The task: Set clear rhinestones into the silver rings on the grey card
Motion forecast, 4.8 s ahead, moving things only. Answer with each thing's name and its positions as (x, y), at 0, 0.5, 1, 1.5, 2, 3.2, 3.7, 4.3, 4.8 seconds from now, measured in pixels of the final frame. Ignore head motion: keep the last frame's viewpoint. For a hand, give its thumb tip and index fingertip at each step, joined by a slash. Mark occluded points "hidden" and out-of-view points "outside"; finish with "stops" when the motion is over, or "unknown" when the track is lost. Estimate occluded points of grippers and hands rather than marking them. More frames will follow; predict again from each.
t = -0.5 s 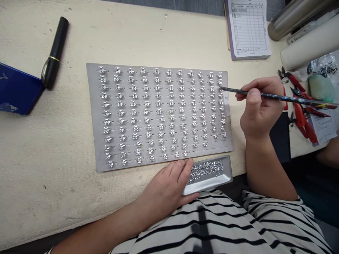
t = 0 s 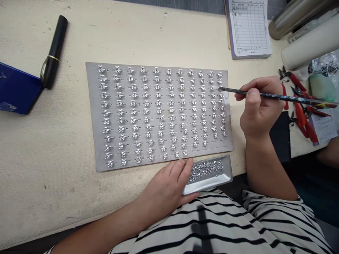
patterned rhinestone picker pen: (272, 96) (269, 159) (268, 186) (268, 184) (291, 168) (273, 93) (273, 93) (273, 93) (296, 104)
right hand: (250, 91)/(240, 91) (280, 155)/(260, 157) (251, 179)/(244, 180) (256, 180)/(248, 180) (283, 160)/(271, 159) (263, 85)/(251, 87) (263, 85)/(251, 88) (263, 85)/(251, 87) (284, 94)/(272, 94)

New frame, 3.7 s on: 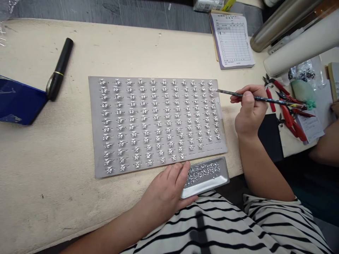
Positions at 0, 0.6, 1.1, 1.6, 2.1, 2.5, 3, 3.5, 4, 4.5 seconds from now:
patterned rhinestone picker pen: (256, 98) (256, 98) (276, 107) (261, 183) (257, 185) (276, 173) (247, 104) (240, 104) stops
right hand: (248, 91)/(238, 94) (247, 91)/(237, 93) (265, 98)/(255, 99) (242, 178)/(236, 180) (239, 178)/(233, 182) (271, 165)/(259, 160) (232, 98)/(225, 93) (228, 100)/(222, 95) stops

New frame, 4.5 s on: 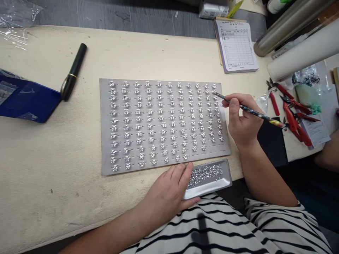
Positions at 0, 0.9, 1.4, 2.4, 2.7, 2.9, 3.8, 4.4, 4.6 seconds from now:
patterned rhinestone picker pen: (245, 108) (244, 108) (244, 109) (269, 186) (265, 196) (264, 197) (271, 185) (262, 101) (258, 100)
right hand: (234, 102)/(225, 98) (232, 103)/(224, 98) (231, 103)/(224, 99) (253, 179)/(245, 178) (245, 186)/(237, 188) (243, 187)/(236, 189) (263, 181)/(250, 179) (255, 93)/(242, 94) (250, 93)/(238, 94)

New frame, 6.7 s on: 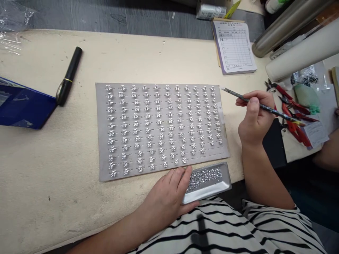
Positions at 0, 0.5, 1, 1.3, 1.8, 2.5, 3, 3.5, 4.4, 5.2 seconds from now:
patterned rhinestone picker pen: (258, 105) (242, 111) (231, 109) (221, 107) (220, 107) (220, 108) (226, 109) (229, 111) (239, 115) (239, 114)
right hand: (255, 98)/(244, 97) (229, 112)/(230, 103) (228, 115)/(225, 100) (217, 112)/(215, 97) (216, 112)/(214, 98) (215, 114)/(213, 100) (222, 111)/(217, 101) (225, 110)/(219, 101) (239, 114)/(229, 108) (236, 112)/(226, 106)

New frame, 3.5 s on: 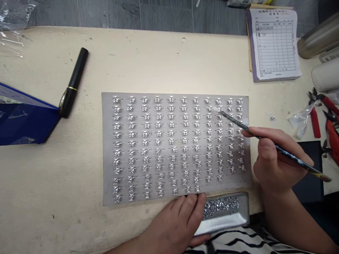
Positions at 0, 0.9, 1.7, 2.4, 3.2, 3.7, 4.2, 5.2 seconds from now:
patterned rhinestone picker pen: (270, 144) (286, 152) (285, 151) (286, 153) (272, 153) (256, 153) (275, 157) (285, 155)
right hand: (262, 139)/(256, 129) (284, 148)/(270, 139) (279, 144)/(264, 136) (278, 149)/(268, 139) (262, 147)/(253, 138) (246, 153)/(246, 141) (276, 156)/(264, 148) (282, 152)/(270, 144)

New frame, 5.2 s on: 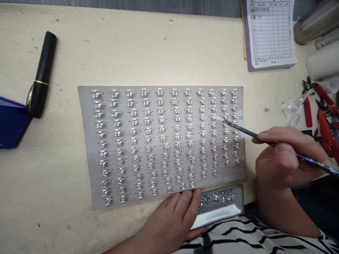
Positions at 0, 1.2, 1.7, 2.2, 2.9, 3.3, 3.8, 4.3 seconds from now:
patterned rhinestone picker pen: (281, 147) (308, 143) (321, 148) (325, 153) (326, 151) (317, 122) (263, 127) (263, 127)
metal tray of rhinestones: (216, 207) (218, 206) (219, 208) (219, 209) (219, 208) (222, 219) (87, 228) (17, 212)
left hand: (205, 227)/(200, 191) (205, 223)/(198, 193) (208, 224)/(198, 191) (210, 227)/(198, 191) (208, 227)/(200, 190) (205, 239)/(204, 202) outside (62, 224)/outside
right hand: (277, 144)/(265, 136) (318, 141)/(294, 135) (326, 144)/(301, 138) (308, 142)/(285, 133) (331, 145)/(303, 137) (318, 131)/(304, 111) (301, 159)/(288, 135) (275, 160)/(261, 143)

